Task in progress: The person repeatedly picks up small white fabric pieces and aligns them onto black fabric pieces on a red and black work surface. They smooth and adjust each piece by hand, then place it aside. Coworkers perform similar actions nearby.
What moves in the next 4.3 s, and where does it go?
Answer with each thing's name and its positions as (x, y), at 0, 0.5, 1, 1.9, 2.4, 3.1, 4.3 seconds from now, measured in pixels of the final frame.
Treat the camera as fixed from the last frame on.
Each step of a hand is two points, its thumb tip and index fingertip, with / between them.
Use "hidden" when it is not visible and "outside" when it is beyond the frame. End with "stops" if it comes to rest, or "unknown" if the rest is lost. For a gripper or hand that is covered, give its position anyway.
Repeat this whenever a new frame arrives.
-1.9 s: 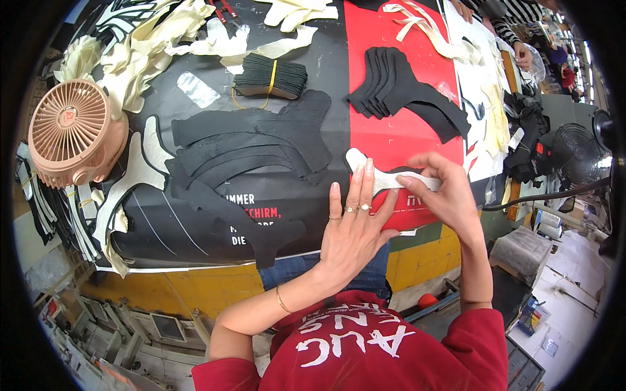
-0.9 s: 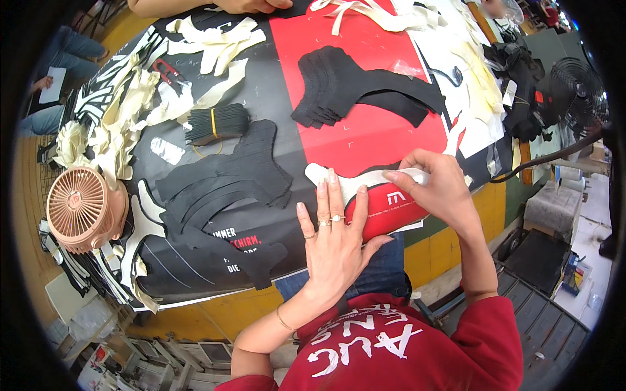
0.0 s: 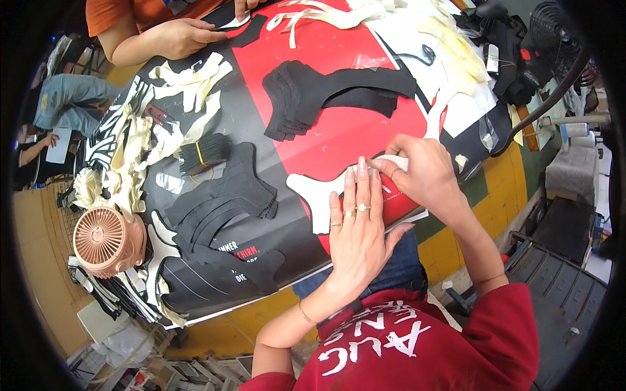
white Y-shaped fabric piece: (335, 189) (317, 202) (316, 202) (318, 215) (325, 207) (321, 291) (180, 284)
black Y-shaped fabric piece: (346, 171) (369, 167) (360, 167) (374, 159) (359, 197) (326, 269) hidden
black Y-shaped fabric piece: (245, 266) (245, 266) (245, 266) (245, 266) (245, 266) (245, 266) (277, 237)
left hand: (404, 226)/(369, 174) (389, 233)/(349, 188) (395, 233)/(359, 186) (397, 214)/(365, 165) (403, 210)/(374, 154) (354, 282)/(278, 227) (216, 272)/(175, 269)
right hand: (378, 161)/(394, 154) (389, 171)/(399, 174) (390, 161)/(402, 165) (389, 166)/(399, 145) (393, 167)/(387, 143) (379, 284)/(377, 271) (325, 248)/(330, 232)

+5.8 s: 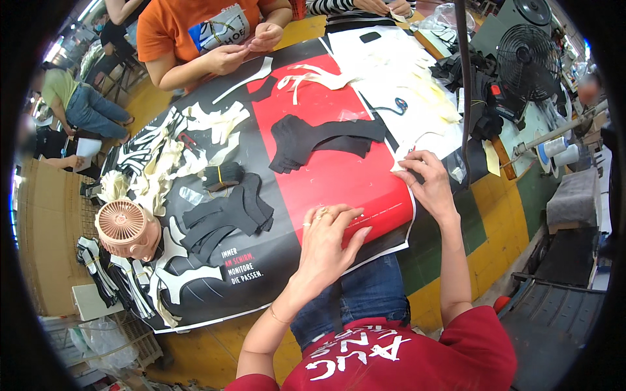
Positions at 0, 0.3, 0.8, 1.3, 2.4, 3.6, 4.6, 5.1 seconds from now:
white Y-shaped fabric piece: (404, 152) (407, 151) (433, 180) (315, 210) (336, 185) (253, 212) (352, 252) (363, 209)
left hand: (363, 232)/(357, 213) (383, 203)/(376, 191) (423, 225)/(399, 170) (373, 194)/(371, 185) (375, 196)/(377, 194) (224, 246)/(233, 233) (330, 245)/(349, 226) (337, 188)/(333, 174)
right hand: (399, 175)/(404, 164) (405, 164)/(409, 164) (451, 175)/(430, 168) (407, 176)/(393, 172) (386, 193)/(400, 161) (449, 123)/(458, 107) (361, 235)/(351, 242) (378, 199)/(376, 197)

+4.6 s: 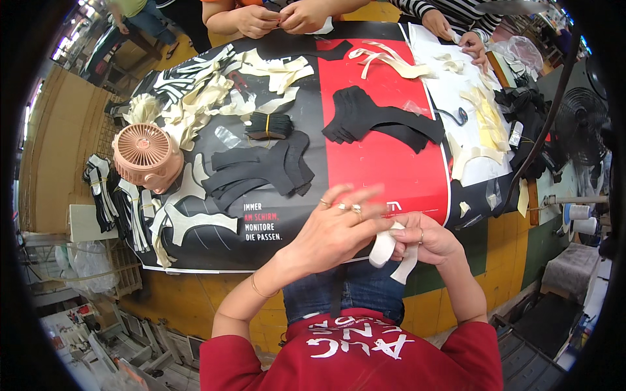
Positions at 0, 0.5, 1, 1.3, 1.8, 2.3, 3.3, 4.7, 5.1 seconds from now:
white Y-shaped fabric piece: (389, 242) (403, 204) (427, 211) (475, 214) (418, 222) (376, 191) (374, 197) (374, 172) (367, 199)
black Y-shaped fabric piece: hidden (377, 113) (377, 117) (444, 176) (373, 188) (371, 176) (373, 175) (372, 163) (370, 208)
left hand: (362, 228)/(389, 215) (385, 174)/(383, 159) (365, 105)/(362, 95) (419, 173)/(435, 159) (347, 191)/(348, 173) (344, 233)/(347, 211) (338, 236)/(351, 209) (375, 224)/(381, 179) (370, 240)/(360, 181)
right hand: (395, 227)/(381, 231) (418, 198)/(416, 195) (442, 209)/(440, 208) (479, 207)/(479, 203) (415, 220)/(418, 204) (370, 189)/(373, 181) (371, 192)/(374, 180) (377, 188)/(389, 162) (397, 201)/(407, 176)

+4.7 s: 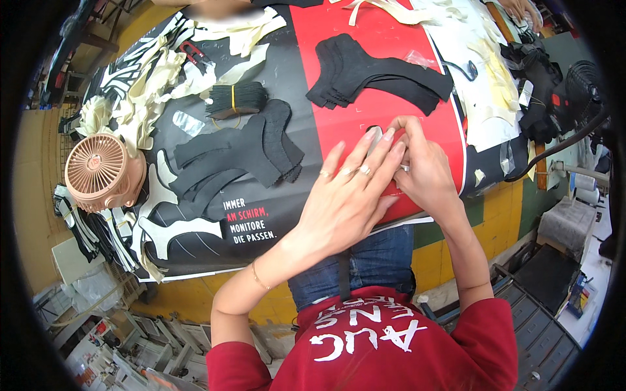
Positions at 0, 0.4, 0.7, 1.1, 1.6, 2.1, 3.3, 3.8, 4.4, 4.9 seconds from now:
white Y-shaped fabric piece: (377, 140) (370, 173) (362, 173) (358, 172) (351, 171) (341, 179) (349, 185) (348, 186) (340, 187) (366, 170)
black Y-shaped fabric piece: (373, 129) (375, 184) (367, 165) (380, 182) (404, 168) (402, 172) (352, 175) (350, 175) (340, 177) (390, 172)
red thread snips: hidden hidden hidden hidden hidden hidden hidden hidden (473, 132) (499, 131)
left hand: (382, 202)/(388, 151) (377, 221)/(359, 152) (377, 239)/(370, 168) (377, 247)/(370, 166) (390, 246)/(383, 168) (389, 238)/(387, 169) (407, 237)/(407, 172) (404, 230)/(410, 172) (396, 223)/(404, 172) (399, 214)/(380, 161)
right hand: (380, 158)/(393, 126) (407, 174)/(416, 143) (405, 173)/(414, 149) (405, 172)/(417, 150) (403, 171)/(422, 151) (393, 223)/(394, 208) (428, 175)/(438, 173) (448, 175)/(453, 159) (475, 144)/(478, 130) (403, 193)/(420, 151)

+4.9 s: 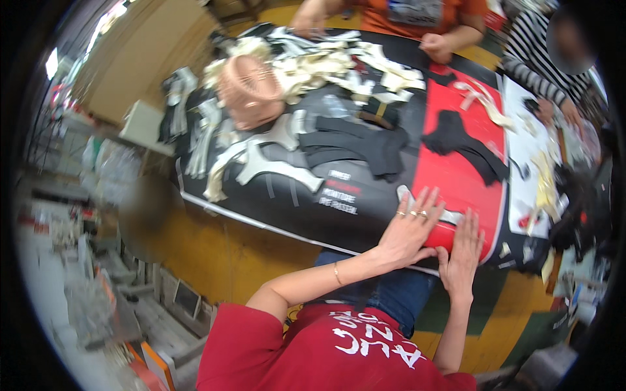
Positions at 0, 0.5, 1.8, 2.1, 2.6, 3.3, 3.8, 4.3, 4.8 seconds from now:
white Y-shaped fabric piece: (430, 210) (402, 224) (274, 160) stops
black Y-shaped fabric piece: (445, 221) (414, 233) hidden hidden hidden hidden hidden hidden hidden
black Y-shaped fabric piece: hidden (459, 138) (462, 138) (457, 201) (443, 199) stops
white Y-shaped fabric piece: hidden hidden (545, 206) (545, 206) (545, 206) (534, 198) (516, 194) (510, 203) (511, 205)
left hand: (437, 255)/(444, 205) (393, 231)/(401, 218) (396, 197)/(409, 182) (453, 153)/(497, 137) (502, 183)/(515, 167) (496, 189)/(495, 193) (503, 195)/(499, 197) (507, 195)/(503, 197) (507, 202)/(503, 201)
right hand: (447, 241)/(471, 215) (458, 243)/(468, 224) (458, 135)/(460, 130) (458, 190)/(461, 186) (450, 202)/(462, 185) (516, 211)/(520, 208) (501, 209)/(506, 202) (503, 209)/(510, 202) (513, 210)/(514, 208)

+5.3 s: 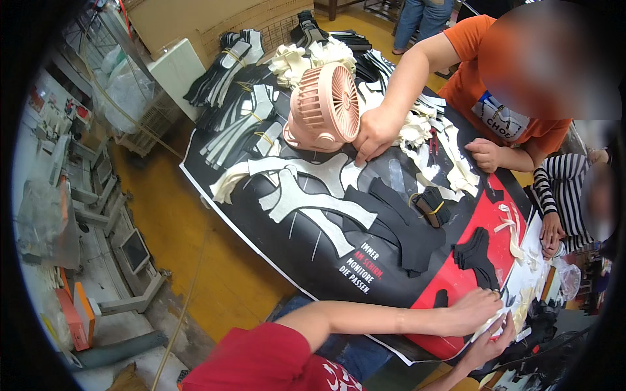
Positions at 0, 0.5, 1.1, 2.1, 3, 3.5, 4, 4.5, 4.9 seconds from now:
left hand: (485, 314)/(492, 307) (352, 195)/(348, 165) (354, 200)/(346, 169) (353, 201)/(357, 186) (470, 304)/(470, 295) (473, 306)/(473, 301) (478, 318)/(480, 314) (479, 319)/(481, 314) (479, 299)/(479, 296)
right hand: (502, 318)/(509, 311) (358, 196)/(365, 174) (357, 180)/(380, 165) (451, 303)/(462, 295) (477, 319)/(482, 316) (478, 319)/(482, 315) (484, 327)/(485, 324) (485, 328)/(484, 325) (512, 357)/(517, 348)

